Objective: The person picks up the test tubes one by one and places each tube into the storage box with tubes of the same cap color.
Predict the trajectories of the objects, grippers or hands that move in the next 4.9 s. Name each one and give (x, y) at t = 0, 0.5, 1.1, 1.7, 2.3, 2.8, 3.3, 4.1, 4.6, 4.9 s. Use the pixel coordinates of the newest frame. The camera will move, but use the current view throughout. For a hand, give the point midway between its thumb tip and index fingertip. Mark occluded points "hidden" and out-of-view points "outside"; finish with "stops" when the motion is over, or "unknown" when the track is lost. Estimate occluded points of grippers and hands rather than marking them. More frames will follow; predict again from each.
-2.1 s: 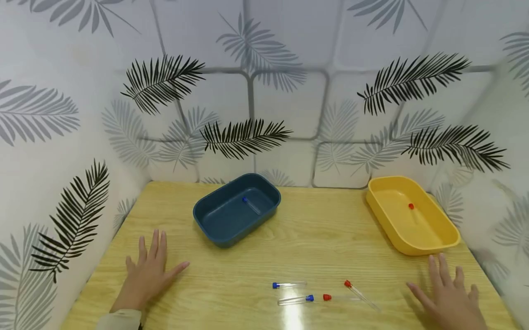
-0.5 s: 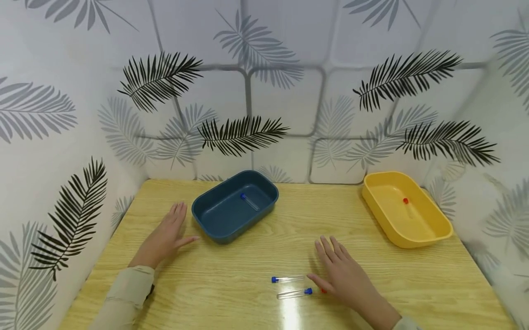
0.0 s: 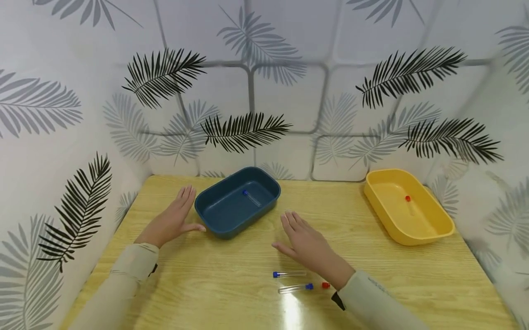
dark blue storage box: (238, 203) (238, 203) (240, 201) (242, 201) (245, 204) (249, 205) (255, 207) (261, 211) stops
left hand: (206, 206) (212, 204) (215, 208) (218, 213) (222, 219) (231, 224) (241, 229) (249, 234) stops
right hand: (279, 225) (247, 224) (245, 222) (248, 221) (254, 223) (263, 221) (274, 219) (284, 219) stops

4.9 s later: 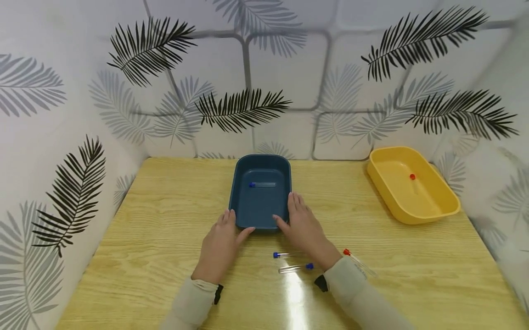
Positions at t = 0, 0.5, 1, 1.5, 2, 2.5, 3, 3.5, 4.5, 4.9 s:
yellow storage box: (412, 185) (412, 185) (412, 185) (409, 185) (408, 185) (408, 184) (408, 184) (401, 186) (374, 187) (362, 188)
left hand: (246, 215) (263, 203) (322, 204) (381, 205) (404, 208) (402, 219) (398, 215) (386, 212) (357, 216) (345, 215)
right hand: (283, 201) (316, 193) (378, 187) (420, 184) (432, 186) (429, 189) (427, 192) (418, 199) (392, 199) (380, 198)

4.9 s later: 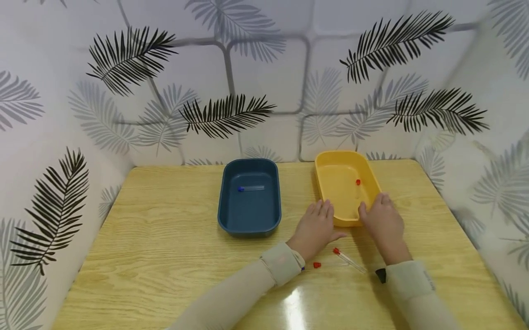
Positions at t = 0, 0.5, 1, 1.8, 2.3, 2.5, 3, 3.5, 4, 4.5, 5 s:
yellow storage box: (348, 187) (334, 188) (324, 189) (320, 191) stops
red-capped test tube: (349, 260) (349, 260) (349, 260) (349, 260) (349, 260) (349, 260) (349, 260) (348, 256) (347, 257) (354, 251) (372, 237)
left hand: (334, 215) (320, 216) (310, 217) (304, 218) (303, 208) (303, 203) stops
right hand: (367, 196) (350, 198) (341, 198) (336, 202) (353, 202) (356, 217) (342, 246) (340, 249) (339, 249) (347, 245) (361, 230)

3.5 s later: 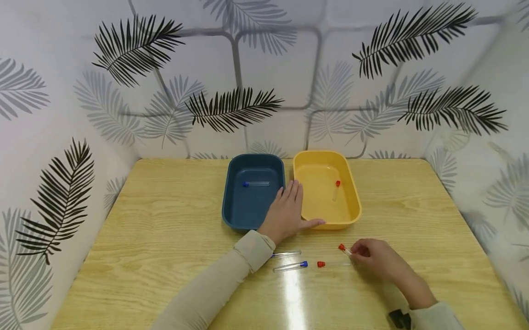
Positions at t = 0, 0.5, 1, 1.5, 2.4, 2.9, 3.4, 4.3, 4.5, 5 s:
red-capped test tube: (354, 257) (352, 257) (359, 252) (379, 238) (376, 203) (355, 197) (337, 194) (323, 194) (319, 195) (314, 197)
right hand: (345, 248) (343, 249) (352, 244) (367, 230) (367, 201) (349, 193) (333, 189) (319, 188) (316, 190) (310, 191)

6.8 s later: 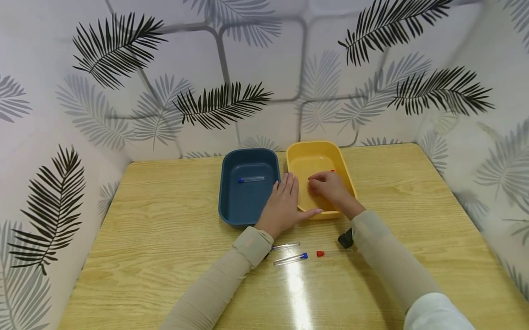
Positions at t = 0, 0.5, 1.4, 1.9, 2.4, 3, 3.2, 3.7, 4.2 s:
red-capped test tube: (334, 252) (334, 252) (334, 252) (333, 255) (321, 256) (317, 192) (320, 178) (317, 180) (315, 182)
right hand: (307, 179) (321, 168) (329, 238) (322, 250) (313, 250) (313, 187) (317, 173) stops

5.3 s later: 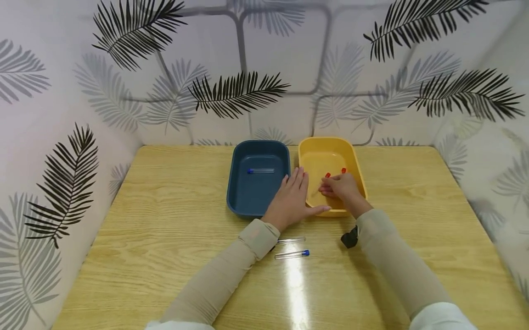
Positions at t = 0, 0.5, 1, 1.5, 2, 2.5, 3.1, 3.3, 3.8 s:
left hand: (314, 188) (314, 188) (314, 188) (313, 187) (314, 186) (298, 183) (285, 228) (289, 232) (291, 234)
right hand: (320, 178) (319, 180) (318, 179) (319, 177) (320, 164) (312, 169) (289, 184) (284, 187) unknown

